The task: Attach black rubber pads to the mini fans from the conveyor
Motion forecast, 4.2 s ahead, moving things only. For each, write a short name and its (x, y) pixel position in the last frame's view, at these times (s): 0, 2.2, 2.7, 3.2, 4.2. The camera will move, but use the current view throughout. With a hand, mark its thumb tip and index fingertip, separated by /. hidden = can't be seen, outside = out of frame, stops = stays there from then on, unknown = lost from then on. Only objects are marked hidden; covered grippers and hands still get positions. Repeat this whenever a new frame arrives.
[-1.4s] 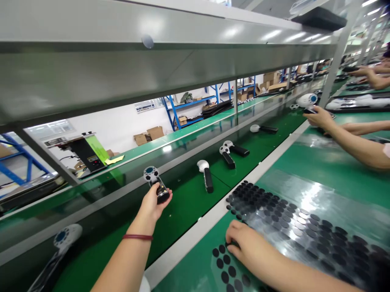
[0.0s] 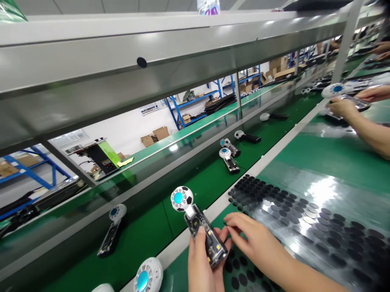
soccer-ball patterned mini fan: (195, 221) (227, 238) (222, 236) (225, 238) (218, 169)
white mini fan with black handle: (113, 227) (113, 227) (113, 227) (113, 227) (171, 188)
right hand: (231, 228)/(228, 234) (245, 256)/(240, 265) (227, 253)/(215, 231) (227, 245)/(220, 217) (229, 238)/(223, 240)

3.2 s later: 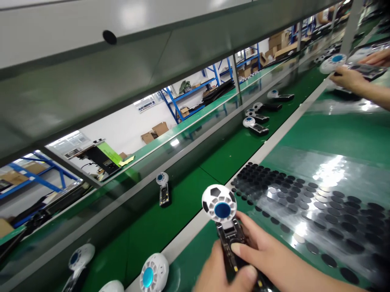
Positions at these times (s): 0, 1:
soccer-ball patterned mini fan: (228, 232) (219, 159)
right hand: (231, 239)/(223, 210) (234, 228)/(228, 231)

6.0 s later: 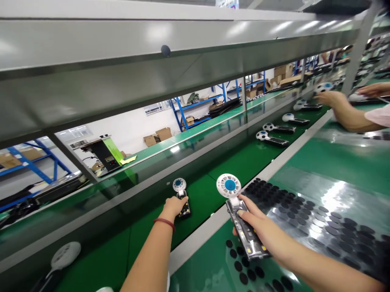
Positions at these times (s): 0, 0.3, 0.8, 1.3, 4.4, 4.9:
white mini fan with black handle: (182, 197) (187, 198) (184, 196) (200, 205) (213, 251) (210, 250)
left hand: (185, 195)/(181, 196) (192, 195)/(192, 197) (192, 195)/(187, 196) (209, 204)/(203, 204) unknown

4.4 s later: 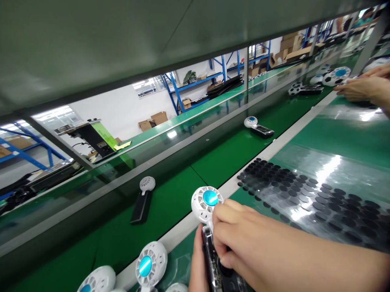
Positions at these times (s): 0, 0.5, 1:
right hand: (236, 268)/(228, 266) (230, 256)/(216, 255) (240, 210)/(234, 205)

